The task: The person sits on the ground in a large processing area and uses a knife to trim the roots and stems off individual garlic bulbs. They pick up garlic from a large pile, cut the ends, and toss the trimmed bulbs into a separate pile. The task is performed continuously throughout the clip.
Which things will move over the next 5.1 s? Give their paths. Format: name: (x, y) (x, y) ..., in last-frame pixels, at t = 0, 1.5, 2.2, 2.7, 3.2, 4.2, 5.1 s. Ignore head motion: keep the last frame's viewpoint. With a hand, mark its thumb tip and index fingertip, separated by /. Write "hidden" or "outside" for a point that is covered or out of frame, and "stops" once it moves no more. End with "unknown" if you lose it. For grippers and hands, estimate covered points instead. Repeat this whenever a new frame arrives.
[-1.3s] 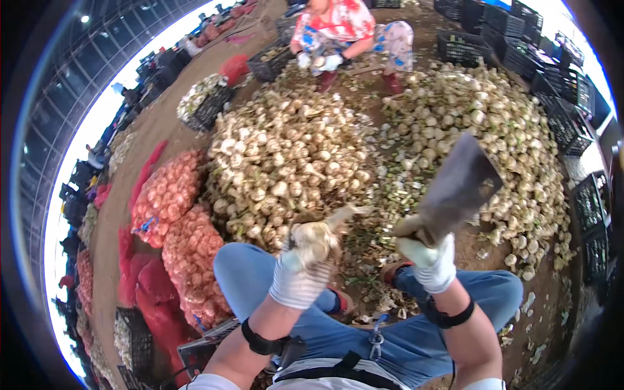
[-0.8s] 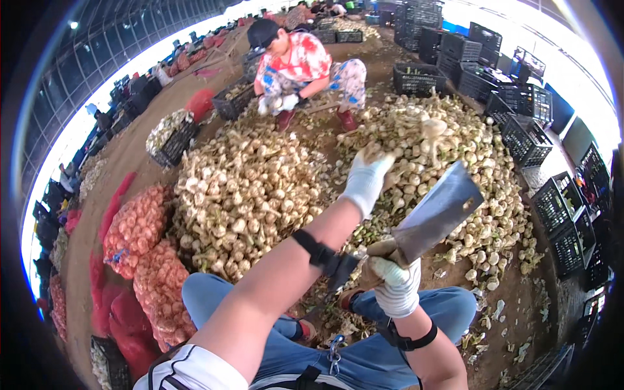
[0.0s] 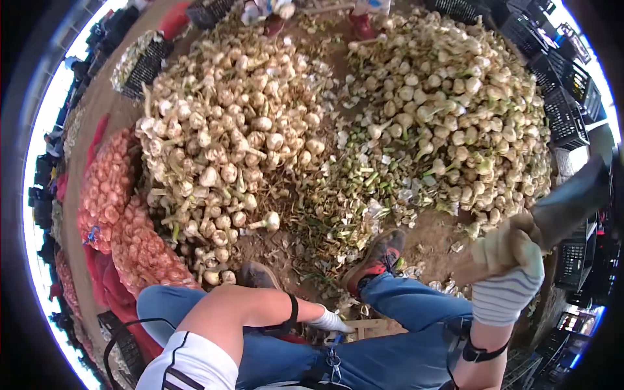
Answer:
metal cleaver with wooden handle: (564, 208) (576, 173) (493, 220) (439, 187) (411, 197) (289, 327) (352, 252)
small wooden stool: (371, 330) (346, 313) (327, 322) stops
garlic bulb: (271, 221) (271, 221) (271, 221) (271, 221) (272, 234) (284, 313) (258, 329)
left hand: (353, 334)/(338, 341) (320, 327)/(320, 321) (277, 227)/(282, 229) (262, 224)/(251, 210) (290, 230)/(277, 220) (297, 323)/(305, 264) (303, 346)/(254, 299)
right hand: (525, 240)/(516, 217) (521, 196)/(510, 179) (437, 237)/(436, 226) (400, 235)/(397, 227) (383, 239)/(380, 238) (339, 333)/(345, 326) (375, 281)/(378, 277)

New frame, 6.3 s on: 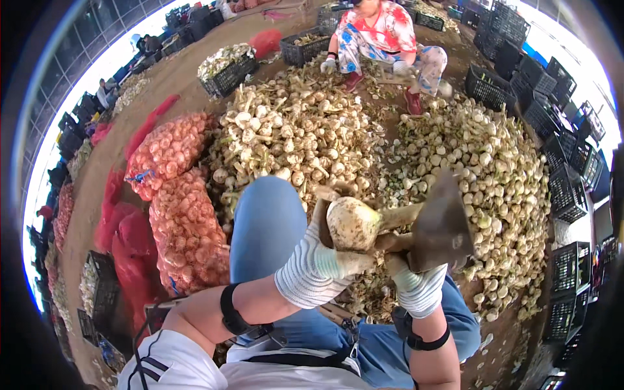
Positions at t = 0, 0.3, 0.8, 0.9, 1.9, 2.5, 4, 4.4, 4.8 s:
metal cleaver with wooden handle: (439, 229) (402, 229) (430, 213) (395, 194) (448, 221) (417, 199) (342, 291) (465, 239) (411, 247)
garlic bulb: (352, 223) (340, 219) (319, 206) (333, 221) hidden hidden hidden hidden hidden
garlic bulb: hidden hidden hidden hidden (260, 180) (378, 223) (342, 248) (334, 250) (332, 219)
left hand: (368, 261)/(351, 194) (347, 251)/(346, 199) (317, 226)/(334, 195) (336, 239)/(342, 207) (245, 181)/(249, 183) (349, 250)/(362, 219) (343, 233)/(354, 236) (343, 280)/(350, 225) (342, 250)/(343, 199)
right hand: (391, 259)/(387, 245) (372, 248)/(373, 236) (385, 234)/(379, 231) (365, 226)/(360, 223) (423, 237)/(423, 236) (377, 243)/(375, 229) (375, 282)/(384, 272) (451, 251)/(448, 249) (375, 271)/(373, 262)

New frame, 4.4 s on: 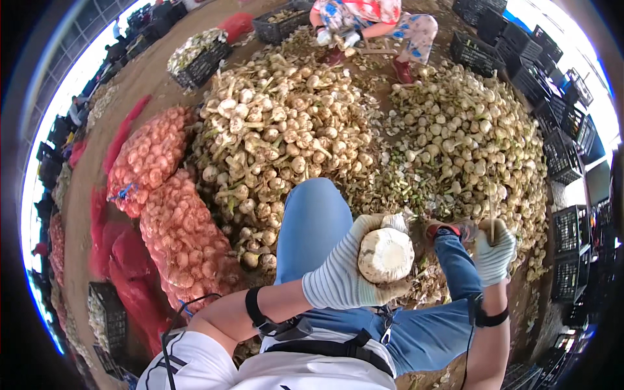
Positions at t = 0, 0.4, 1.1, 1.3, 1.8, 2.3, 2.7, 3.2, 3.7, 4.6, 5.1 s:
metal cleaver with wooden handle: (492, 216) (452, 234) (435, 240) (475, 230) (445, 208) (482, 198) (496, 221) (491, 209) (495, 215) (397, 283) (370, 304)
garlic bulb: (385, 254) (375, 219) (374, 218) (383, 209) (379, 244) hidden hidden hidden hidden hidden hidden
garlic bulb: hidden hidden hidden hidden hidden hidden hidden hidden hidden (397, 251) (403, 264)
left hand: (405, 287)/(395, 222) (396, 254)/(380, 192) (374, 254)/(382, 190) (392, 249)/(405, 178) (375, 197)/(380, 192) (363, 172)/(365, 164) (270, 253)/(272, 241) (295, 259)/(297, 243) (307, 249)/(303, 239) (406, 279)/(410, 224) (419, 283)/(418, 240)
right hand: (480, 230)/(477, 228) (419, 264)/(416, 255) (408, 261)/(403, 258) (438, 243)/(438, 237) (419, 244)/(414, 244) (465, 218)/(459, 222) (488, 232)/(480, 234) (482, 225)/(473, 225) (485, 231)/(480, 234) (421, 284)/(422, 274) (415, 306)/(422, 293)

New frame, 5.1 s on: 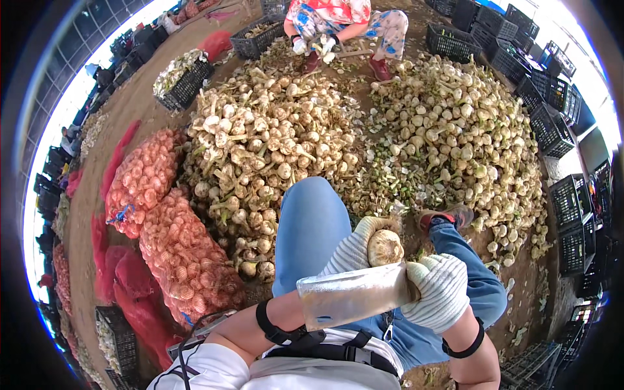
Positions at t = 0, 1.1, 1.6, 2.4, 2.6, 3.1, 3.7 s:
metal cleaver with wooden handle: (359, 294) (424, 225) (423, 239) (421, 196) (444, 205) (361, 284) (423, 222)
garlic bulb: (385, 249) (358, 225) (338, 215) (388, 243) (390, 246) (384, 239) (386, 247)
left hand: (404, 266)/(398, 224) (383, 247)/(364, 203) (351, 244)/(346, 194) (410, 293)/(392, 196) (418, 294)/(390, 197) (396, 235)/(395, 226) (396, 253)/(379, 219)
right hand: (407, 292)/(411, 277) (401, 253)/(403, 247) (412, 262)/(410, 259) (400, 240)/(388, 231) (412, 244)/(411, 239) (409, 281)/(410, 264) (436, 248)/(439, 244)

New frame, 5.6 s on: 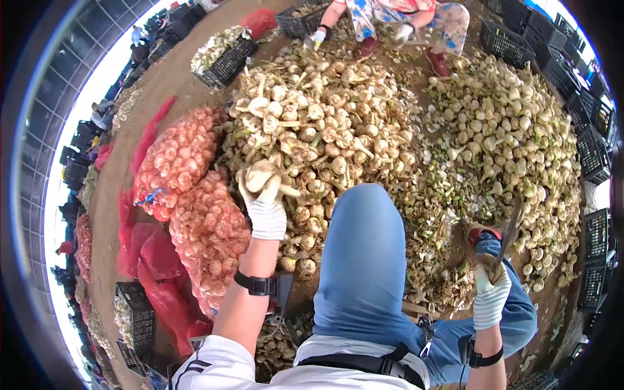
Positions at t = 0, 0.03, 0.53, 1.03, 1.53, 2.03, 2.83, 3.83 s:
metal cleaver with wooden handle: (507, 237) (506, 235) (435, 309) (411, 320) (517, 253) (478, 257) (532, 241) (527, 221)
garlic bulb: (259, 178) (259, 172) (451, 254) (448, 273) (441, 284) (425, 228) (437, 233) hidden
left hand: (275, 185)/(248, 166) (277, 180)/(245, 158) (461, 278)/(461, 228) (459, 292)/(448, 243) (451, 303)/(453, 254) (435, 252)/(431, 206) (450, 276)/(458, 204) (312, 220)/(291, 210)
right hand: (478, 265)/(480, 257) (477, 266)/(479, 257) (477, 308)/(480, 290) (464, 312)/(472, 303) (509, 277)/(508, 274) (459, 290)/(456, 284) (485, 266)/(483, 255) (509, 232)/(504, 235)

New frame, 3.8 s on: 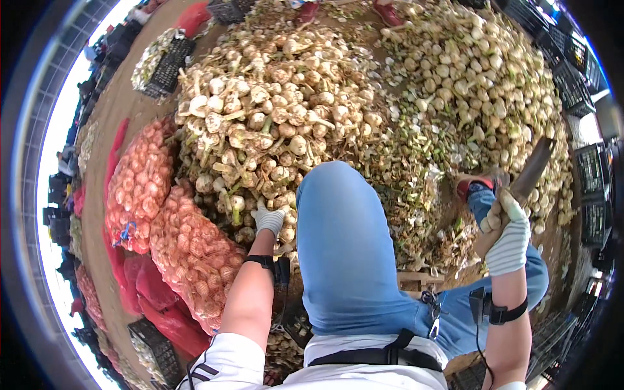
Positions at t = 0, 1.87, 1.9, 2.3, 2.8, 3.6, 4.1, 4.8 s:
metal cleaver with wooden handle: (527, 175) (525, 207) (524, 206) (497, 220) (502, 218) (499, 222) (496, 224) (490, 219)
garlic bulb: hidden (463, 256) (463, 254) (450, 248) (449, 254) (454, 268) (441, 265) (444, 271)
left hand: (285, 205)/(261, 200) (465, 286)/(471, 200) (462, 282)/(469, 200) (454, 281)/(459, 207) (453, 284)/(462, 219) (462, 289)/(461, 259) (448, 302)/(446, 244) (468, 301)/(468, 266)
right hand: (508, 190)/(503, 194) (483, 280)/(484, 249) (481, 279)/(482, 247) (463, 277)/(471, 259) (468, 287)/(473, 266) (467, 273)/(466, 263) (477, 264)/(466, 270) (470, 277)/(455, 265)

